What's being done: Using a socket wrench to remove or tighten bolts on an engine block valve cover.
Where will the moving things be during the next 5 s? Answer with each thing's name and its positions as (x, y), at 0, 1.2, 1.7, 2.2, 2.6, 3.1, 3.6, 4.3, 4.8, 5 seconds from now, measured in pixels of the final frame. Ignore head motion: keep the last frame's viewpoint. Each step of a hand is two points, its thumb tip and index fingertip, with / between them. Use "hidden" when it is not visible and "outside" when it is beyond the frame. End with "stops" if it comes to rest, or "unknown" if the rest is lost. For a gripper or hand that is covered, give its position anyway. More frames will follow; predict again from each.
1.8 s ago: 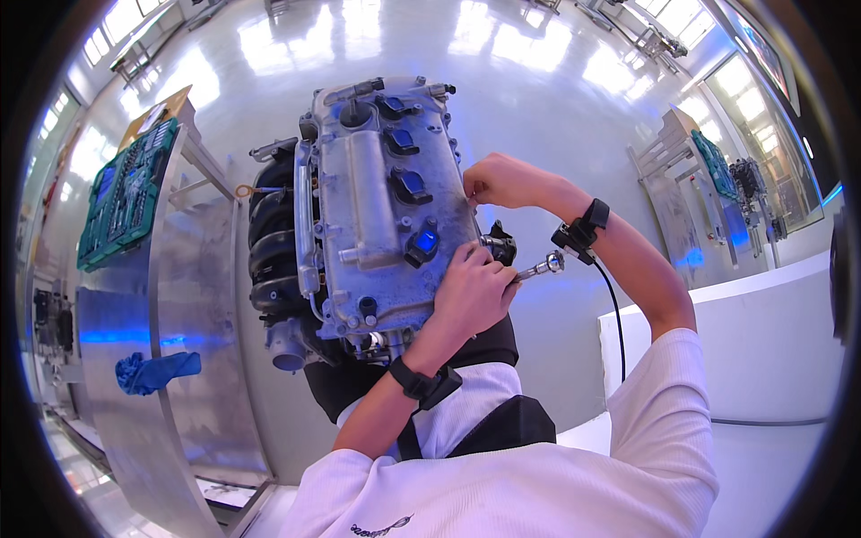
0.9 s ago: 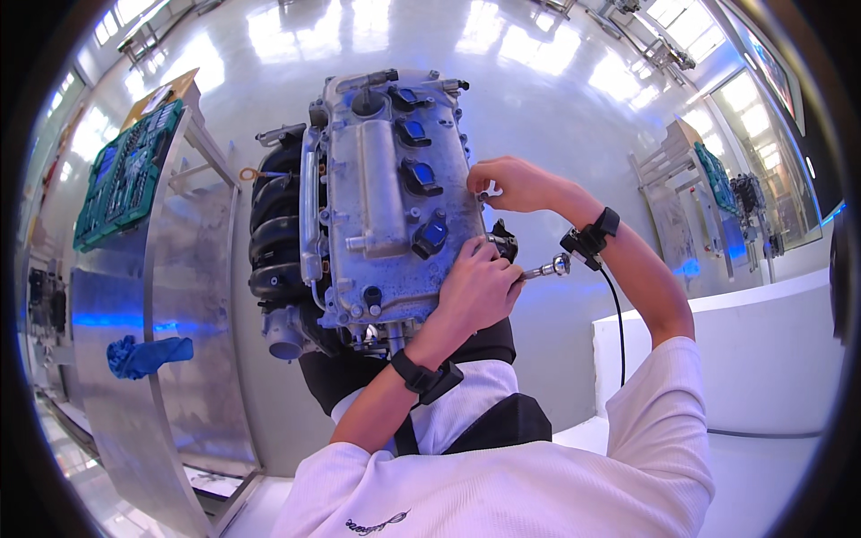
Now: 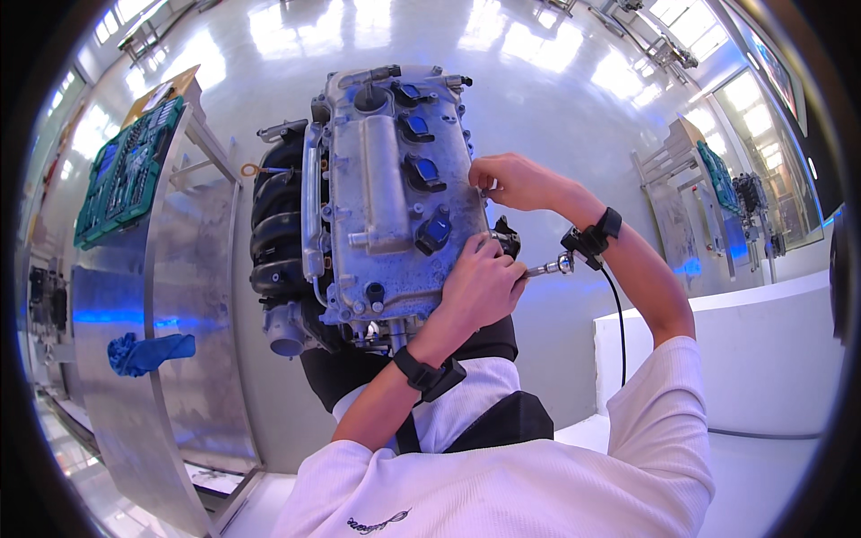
chrome ratchet socket wrench with black grip: (550, 268) (552, 266) (552, 267) (551, 265) (549, 265) (549, 266) (559, 265) (523, 164) stops
left hand: (524, 280)/(518, 275) (526, 281)/(520, 275) (527, 282)/(519, 277) (525, 279)/(518, 274) (525, 281)/(518, 275) (523, 282)/(518, 275) (531, 285)/(528, 274) (493, 188)/(481, 180) (495, 193)/(485, 183) (496, 194)/(487, 185)
right hand: (496, 195)/(483, 185) (493, 194)/(496, 187) (502, 194)/(500, 183) (494, 192)/(499, 185) (488, 189)/(500, 189) (524, 180)/(524, 191) (557, 286)/(568, 261) (524, 171)/(527, 158) (514, 176)/(520, 163) (514, 174)/(518, 156)

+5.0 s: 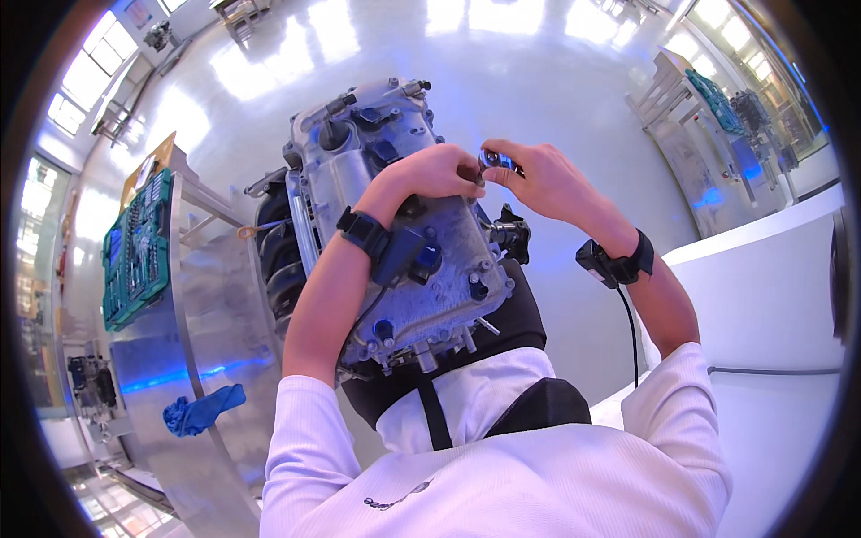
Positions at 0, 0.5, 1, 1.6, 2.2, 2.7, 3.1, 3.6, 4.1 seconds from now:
chrome ratchet socket wrench with black grip: (500, 161) (495, 155) (509, 172) (498, 165) (519, 182) (524, 166) (518, 191) (500, 172) (493, 179)
left hand: (483, 196)/(473, 187) (485, 198)/(476, 187) (500, 192)/(494, 175) (492, 188)/(494, 178) (497, 179)/(497, 164) (495, 175)/(493, 162) (493, 184)/(493, 168) (484, 184)/(472, 172) (486, 184)/(476, 172)
right hand: (491, 175)/(492, 154) (492, 169)/(489, 148) (499, 188)/(500, 163) (513, 178)/(499, 154) (534, 225)/(536, 219) (558, 193)/(570, 186) (535, 219)/(540, 203) (520, 187)/(513, 173) (504, 203)/(511, 189)

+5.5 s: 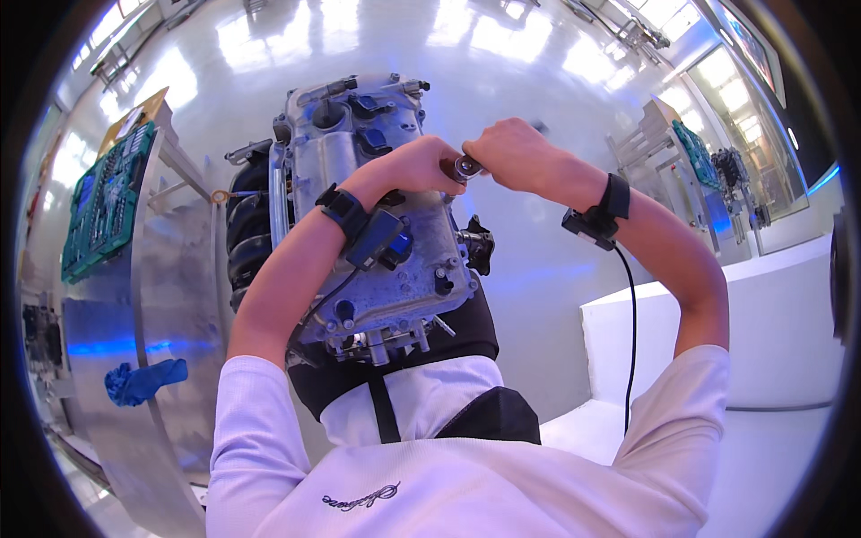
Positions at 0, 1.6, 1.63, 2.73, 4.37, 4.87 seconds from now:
chrome ratchet socket wrench with black grip: (470, 165) (472, 152) (470, 149) (478, 172) (454, 141) (470, 154)
left hand: (465, 192)/(463, 182) (471, 184)/(465, 175) (470, 183)/(464, 174) (458, 192)/(460, 179) (443, 152)/(442, 150) (463, 175)/(463, 166)
right hand: (485, 163)/(482, 158) (495, 171)/(485, 155) (494, 169)/(484, 153) (486, 192)/(492, 183) (503, 172)/(500, 162) (506, 167)/(502, 161)

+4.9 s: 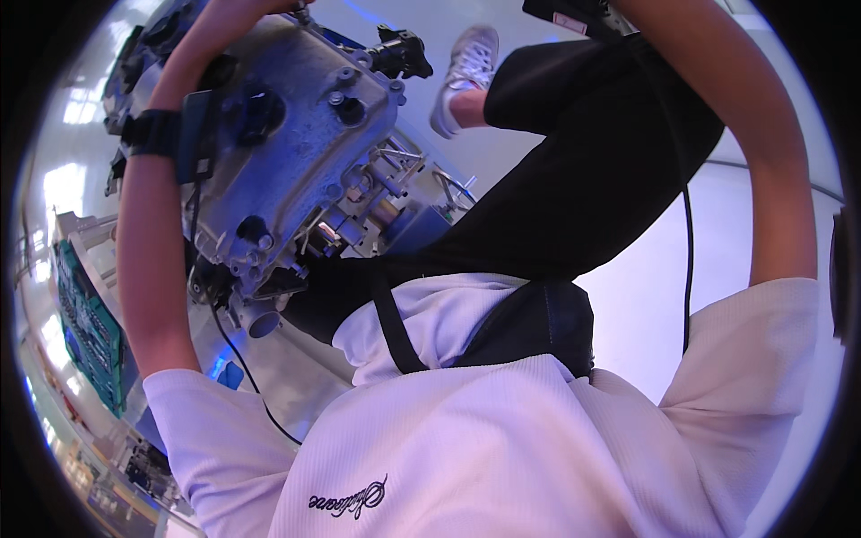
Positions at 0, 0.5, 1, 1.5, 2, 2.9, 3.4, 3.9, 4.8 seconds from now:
left hand: outside (303, 9)/outside (304, 12)/outside (303, 10)/outside (303, 6)/(305, 2) (316, 13)/(315, 1) (309, 14)/outside (309, 12)/(308, 3) (313, 4)/outside

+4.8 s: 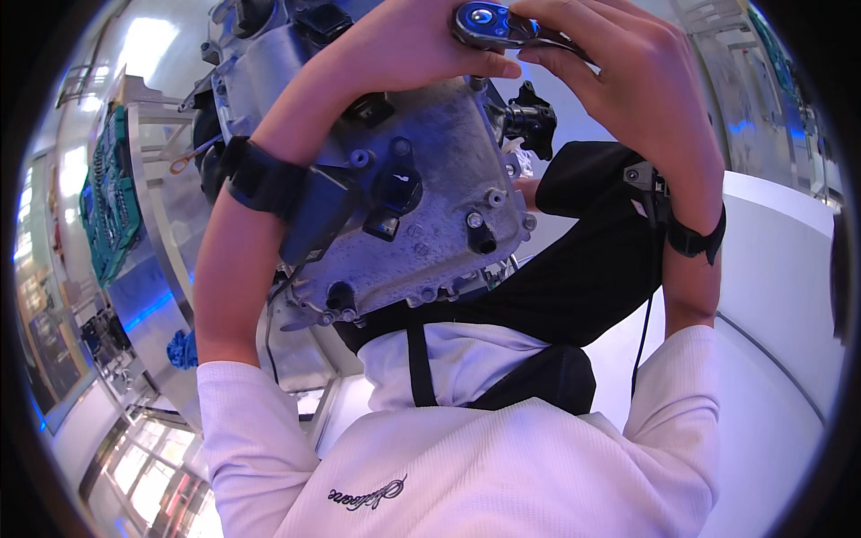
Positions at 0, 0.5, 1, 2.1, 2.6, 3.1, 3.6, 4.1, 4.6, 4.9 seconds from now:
chrome ratchet socket wrench with black grip: (518, 31) (524, 22) (503, 28) (495, 3) (516, 20) (520, 20) (533, 32) (545, 28) (570, 55) (503, 26)
left hand: (518, 72)/(515, 48) (514, 74)/(521, 48) (513, 67)/(514, 49) (496, 63)/(487, 43) (488, 59)/(490, 41) (496, 69)/(503, 51) (505, 69)/(508, 51) (512, 65)/(511, 51) (532, 77)/(533, 64) (484, 68)/(489, 51)
right hand: (558, 51)/(553, 28) (558, 28)/(547, 9) (572, 35)/(566, 17) (546, 13)/(541, 6) (558, 59)/(560, 41) (558, 33)/(535, 8) (564, 47)/(552, 22) (565, 54)/(558, 24) (575, 79)/(583, 57) (528, 30)/(520, 14)

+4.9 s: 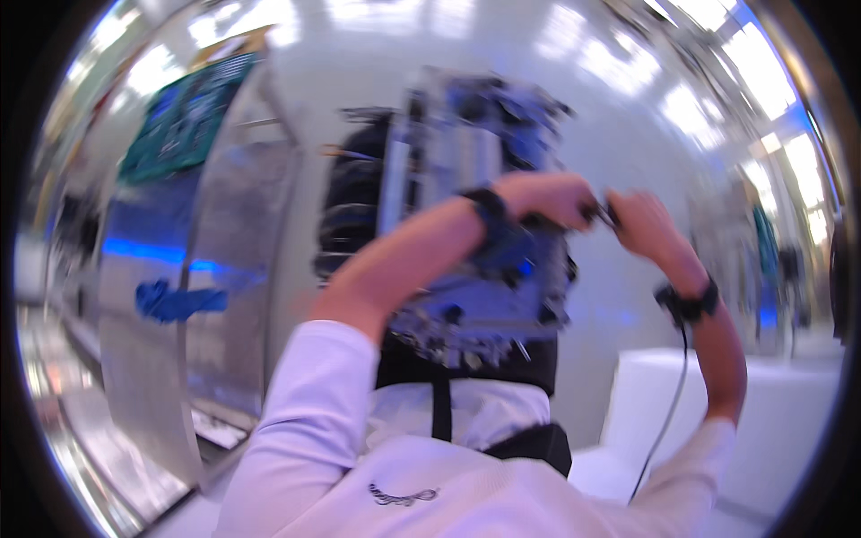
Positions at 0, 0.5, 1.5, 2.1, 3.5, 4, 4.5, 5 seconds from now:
chrome ratchet socket wrench with black grip: (607, 215) (631, 221) (627, 230) (620, 225) (614, 235) (617, 230) (623, 252) (621, 257)
left hand: (588, 234)/(591, 225) (617, 248)/(619, 242) (609, 252)/(614, 250) (600, 254)/(602, 251) (595, 249)/(595, 244) (593, 251)/(594, 243) stops
right hand: (617, 223)/(617, 212) (638, 225)/(641, 209) (641, 253)/(651, 242) (629, 241)/(633, 228) (623, 255)/(626, 249) (626, 251)/(623, 242) (620, 259)/(618, 247) (617, 261)/(618, 251)

